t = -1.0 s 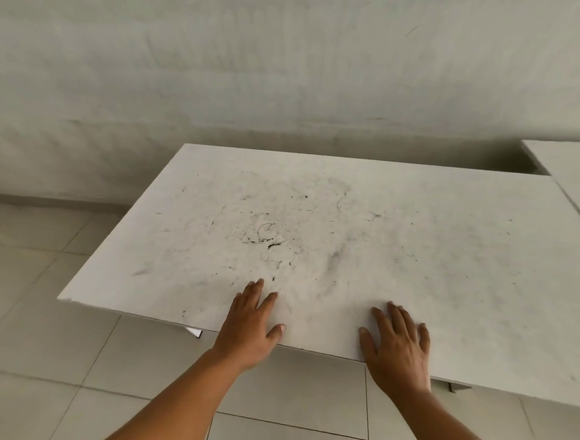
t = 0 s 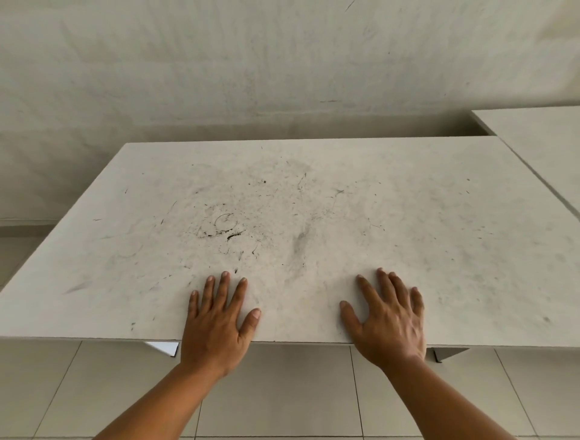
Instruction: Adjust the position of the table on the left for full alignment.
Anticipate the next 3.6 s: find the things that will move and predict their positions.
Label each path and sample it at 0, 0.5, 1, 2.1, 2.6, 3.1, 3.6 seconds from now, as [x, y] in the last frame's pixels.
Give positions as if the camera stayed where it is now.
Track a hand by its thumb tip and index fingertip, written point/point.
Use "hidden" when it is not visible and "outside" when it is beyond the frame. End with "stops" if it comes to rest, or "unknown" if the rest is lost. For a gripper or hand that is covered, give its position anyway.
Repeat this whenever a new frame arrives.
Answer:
white scuffed table: [306, 227] [308, 209] [310, 196] [315, 179] [314, 178] [311, 176] [310, 175]
left hand: [254, 310]/[240, 278] [269, 282]/[257, 254] [271, 264]/[259, 239] [275, 236]/[262, 212] [275, 234]/[261, 212] [274, 232]/[261, 210] [277, 235]/[264, 218]
right hand: [346, 302]/[362, 273] [351, 272]/[367, 247] [349, 251]/[364, 229] [346, 229]/[360, 210] [346, 227]/[360, 208] [344, 226]/[358, 207] [345, 234]/[358, 213]

